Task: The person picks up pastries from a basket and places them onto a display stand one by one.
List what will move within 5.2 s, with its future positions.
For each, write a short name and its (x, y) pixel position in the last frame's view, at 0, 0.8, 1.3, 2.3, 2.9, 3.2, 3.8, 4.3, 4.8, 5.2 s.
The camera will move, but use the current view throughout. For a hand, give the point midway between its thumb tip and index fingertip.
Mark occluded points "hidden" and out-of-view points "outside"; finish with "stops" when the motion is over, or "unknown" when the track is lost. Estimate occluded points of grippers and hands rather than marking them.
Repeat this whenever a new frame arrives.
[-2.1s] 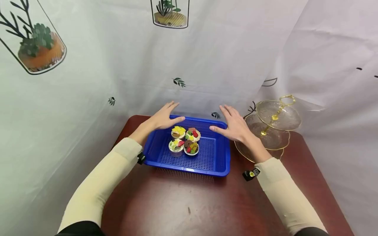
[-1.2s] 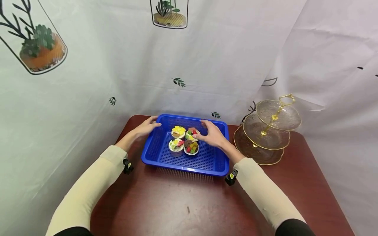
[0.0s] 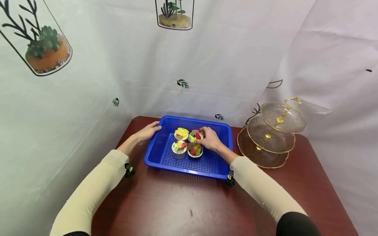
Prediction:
cream cupcake with red, green and yellow fruit: (196, 136) (196, 137) (196, 137) (218, 127) (241, 123) (255, 119) (292, 115) (307, 113) (307, 114) (300, 113)
right hand: (194, 136) (194, 139) (195, 138) (216, 127) (242, 124) (257, 120) (297, 116) (314, 116) (312, 117) (306, 116)

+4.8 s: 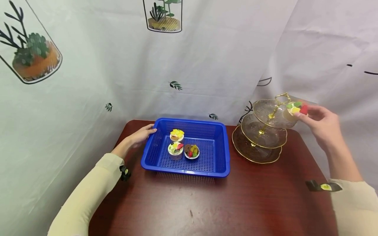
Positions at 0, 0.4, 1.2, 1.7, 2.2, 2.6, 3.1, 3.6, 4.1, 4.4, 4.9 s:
cream cupcake with red, green and yellow fruit: (296, 109) (290, 109) (287, 112) (289, 113) stops
right hand: (301, 112) (295, 111) (294, 110) (297, 105) (285, 95) (247, 103) (214, 124) (195, 142) (188, 151) stops

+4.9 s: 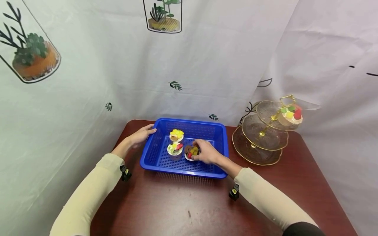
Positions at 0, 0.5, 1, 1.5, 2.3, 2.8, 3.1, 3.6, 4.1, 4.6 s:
chocolate cupcake with fruit: (192, 153) (192, 153) (195, 147) (213, 134) (250, 112) (268, 109) stops
right hand: (189, 152) (189, 155) (194, 149) (213, 135) (252, 112) (270, 108) (275, 107) (273, 108) stops

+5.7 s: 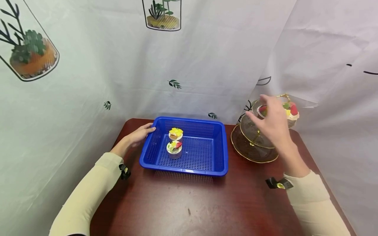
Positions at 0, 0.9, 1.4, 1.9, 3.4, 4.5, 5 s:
white cream cupcake with strawberry slice: (174, 149) (174, 149) (174, 149) (174, 148) (174, 155) (195, 141) (214, 137)
right hand: (253, 105) (187, 134) (174, 141) (172, 147) (171, 157) (193, 141) (213, 137)

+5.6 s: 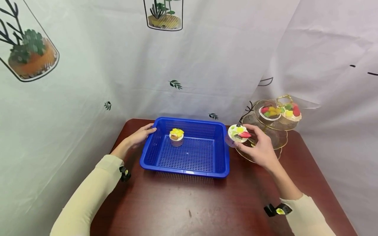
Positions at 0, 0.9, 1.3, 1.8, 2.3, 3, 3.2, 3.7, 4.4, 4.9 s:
white cream cupcake with strawberry slice: (237, 135) (254, 135) (255, 132) stops
right hand: (239, 136) (257, 136) (258, 132) (259, 128) (258, 128) (260, 134) (261, 137) (238, 136) (189, 133) (175, 130)

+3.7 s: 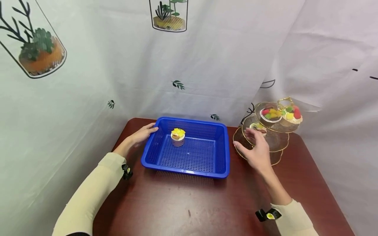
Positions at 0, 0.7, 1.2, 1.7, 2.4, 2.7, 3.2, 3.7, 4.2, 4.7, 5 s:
cupcake with yellow topping: (178, 136) (178, 136) (178, 136) (177, 136) (176, 137) (176, 138) (176, 136) (190, 129) (215, 126) (241, 133) (251, 138)
right hand: (239, 137) (190, 133) (177, 130) (172, 132) (172, 137) (173, 137) (173, 133) (187, 127) (214, 124) (243, 131) (254, 137)

